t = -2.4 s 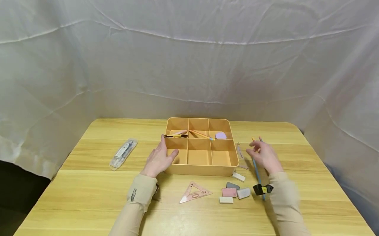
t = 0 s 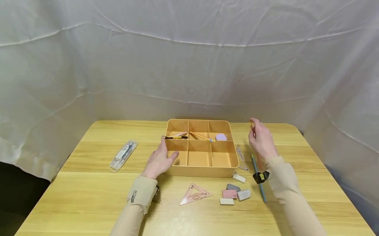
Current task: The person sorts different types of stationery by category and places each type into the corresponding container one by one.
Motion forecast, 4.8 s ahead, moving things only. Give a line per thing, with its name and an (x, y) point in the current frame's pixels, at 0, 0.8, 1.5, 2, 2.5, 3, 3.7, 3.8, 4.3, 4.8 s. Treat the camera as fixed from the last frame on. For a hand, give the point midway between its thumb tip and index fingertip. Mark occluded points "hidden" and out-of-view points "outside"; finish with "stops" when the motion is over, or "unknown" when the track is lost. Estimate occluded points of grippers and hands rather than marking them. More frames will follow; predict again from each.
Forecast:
red-orange pencil: (252, 128) (244, 124) hidden (225, 124) (223, 128) (220, 131) (214, 134) stops
right hand: (251, 125) (247, 119) (246, 122) (236, 131) (231, 136) (229, 138) (224, 141) stops

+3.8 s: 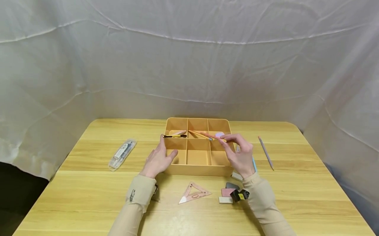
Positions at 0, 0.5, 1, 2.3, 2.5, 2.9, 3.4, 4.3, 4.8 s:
red-orange pencil: (210, 136) (211, 135) (210, 136) (204, 137) (204, 137) (201, 138) (200, 137) (199, 139) (203, 138)
right hand: (223, 140) (224, 139) (222, 141) (219, 143) (219, 144) (212, 149) (210, 152) (208, 151) (206, 154)

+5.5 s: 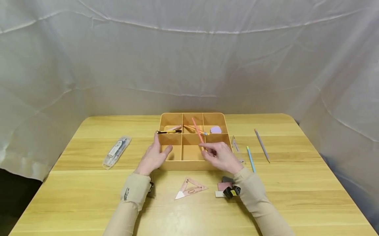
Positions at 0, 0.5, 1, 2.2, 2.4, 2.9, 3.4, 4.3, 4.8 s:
blue pencil with yellow end: (252, 164) (252, 164) (252, 164) (252, 164) (252, 164) (253, 169) (255, 168) (250, 141) (248, 130)
right hand: (202, 149) (206, 142) (208, 141) (244, 138) (248, 146) (248, 150) (249, 148) (256, 118) (263, 115)

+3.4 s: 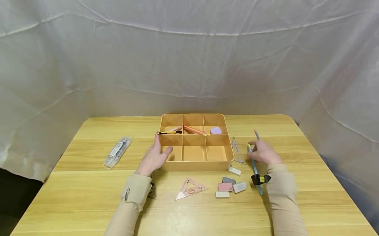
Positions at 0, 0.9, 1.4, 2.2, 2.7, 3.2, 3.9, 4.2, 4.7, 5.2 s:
blue pencil with yellow end: (255, 168) (250, 141) (248, 131) (225, 127) (215, 129) (208, 131) (199, 130) stops
purple pencil with pink end: (258, 136) (258, 136) (258, 136) (258, 136) (258, 136) (258, 136) (258, 136) (258, 136) (258, 136) (264, 147)
right hand: (249, 149) (256, 118) (263, 116) (240, 124) (228, 130) (221, 135) (243, 133) (259, 134) (257, 132) (255, 133)

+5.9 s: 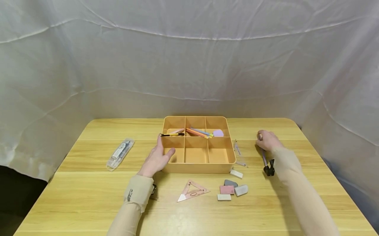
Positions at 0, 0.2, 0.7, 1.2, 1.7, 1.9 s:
purple pencil with pink end: (264, 152) (261, 149) (257, 130) (251, 119) (216, 117) hidden
right hand: (259, 139) (259, 132) (264, 116) (261, 107) (228, 118) unknown

